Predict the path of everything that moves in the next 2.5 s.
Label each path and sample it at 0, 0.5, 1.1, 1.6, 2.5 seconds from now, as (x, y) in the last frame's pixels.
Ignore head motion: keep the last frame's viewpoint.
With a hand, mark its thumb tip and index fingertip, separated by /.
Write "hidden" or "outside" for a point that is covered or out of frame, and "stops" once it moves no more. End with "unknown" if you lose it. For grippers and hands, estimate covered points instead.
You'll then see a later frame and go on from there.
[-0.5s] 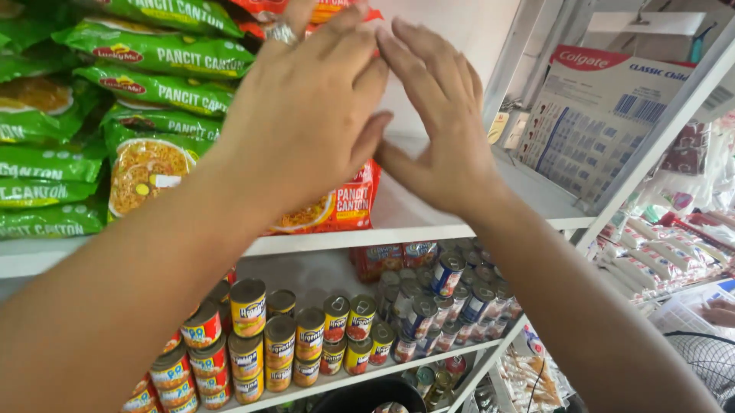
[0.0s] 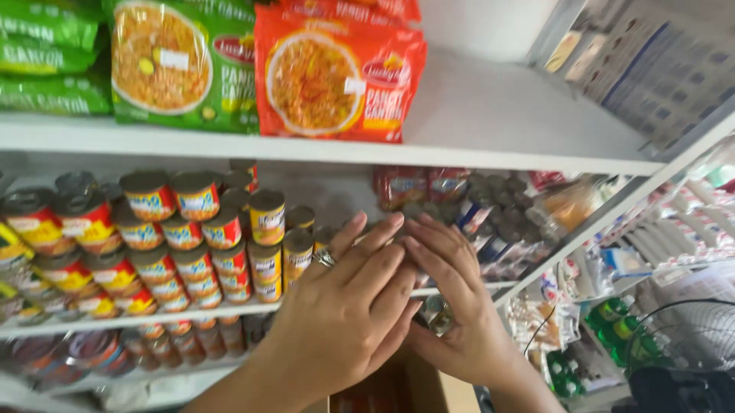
left hand: (416, 306)/(407, 266) (373, 355)/(372, 334) outside/(359, 393) outside/(362, 404) outside/(368, 392)
right hand: (406, 318)/(409, 238) (378, 369)/(370, 316) outside/(349, 385) (340, 410)/(330, 394) (345, 374)/(348, 363)

